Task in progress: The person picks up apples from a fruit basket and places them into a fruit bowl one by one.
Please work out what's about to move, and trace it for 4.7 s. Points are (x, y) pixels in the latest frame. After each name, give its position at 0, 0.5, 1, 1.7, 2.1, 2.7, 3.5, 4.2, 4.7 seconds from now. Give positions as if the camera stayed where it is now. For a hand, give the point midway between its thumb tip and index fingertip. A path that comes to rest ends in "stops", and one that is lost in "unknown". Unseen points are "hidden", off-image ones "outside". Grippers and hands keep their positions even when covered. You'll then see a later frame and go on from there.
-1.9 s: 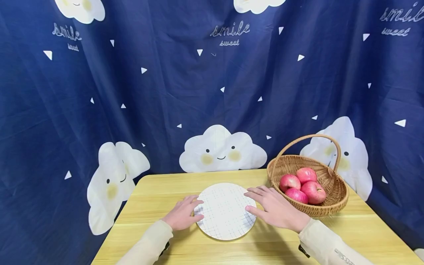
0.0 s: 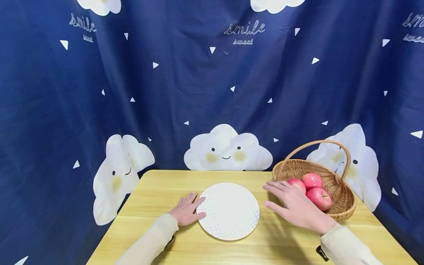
right hand: (263, 196) (275, 189) (285, 185) (293, 184) (296, 180) (298, 174) (303, 170) (301, 166) (303, 163)

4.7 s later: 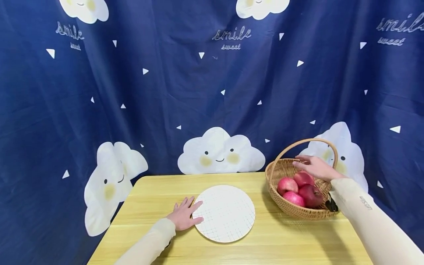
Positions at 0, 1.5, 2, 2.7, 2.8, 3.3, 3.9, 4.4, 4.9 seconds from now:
right hand: (294, 161) (299, 169) (302, 177) (302, 179) (303, 179) (304, 178) (302, 173) (301, 174) (298, 175)

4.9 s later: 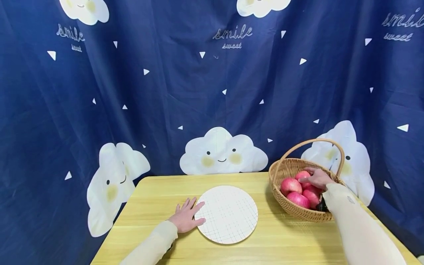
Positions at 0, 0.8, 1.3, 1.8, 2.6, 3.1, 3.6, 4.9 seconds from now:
red apple: (304, 180) (305, 180) (305, 180) (305, 177) (307, 175) (305, 171) stops
right hand: (302, 175) (302, 177) (303, 177) (304, 174) (305, 169) (302, 167) stops

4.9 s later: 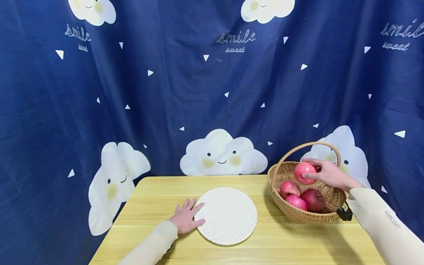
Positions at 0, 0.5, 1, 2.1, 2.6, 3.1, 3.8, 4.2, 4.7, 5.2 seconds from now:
red apple: (305, 173) (304, 174) (300, 177) (275, 187) (262, 191) (254, 192) (240, 191) (232, 191) (225, 191) (222, 191)
right hand: (303, 168) (301, 170) (295, 174) (269, 185) (257, 190) (248, 190) (234, 190) (227, 189) (220, 189) (217, 189)

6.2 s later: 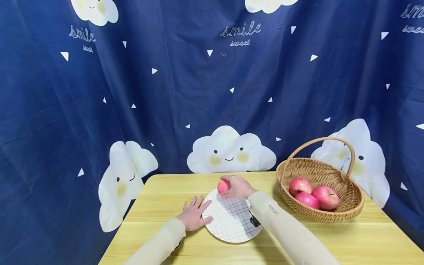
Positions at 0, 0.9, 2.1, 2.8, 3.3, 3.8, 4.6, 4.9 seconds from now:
red apple: (225, 188) (225, 188) (221, 194) (218, 196) (221, 194) stops

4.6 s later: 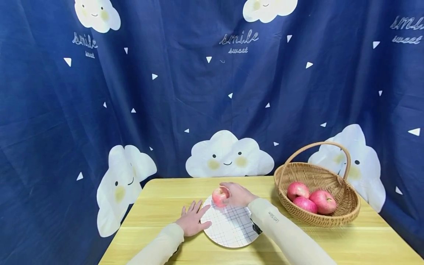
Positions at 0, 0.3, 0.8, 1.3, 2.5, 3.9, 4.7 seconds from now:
right hand: (219, 194) (221, 192) (227, 190) (234, 189) (252, 184) (285, 184) (296, 175)

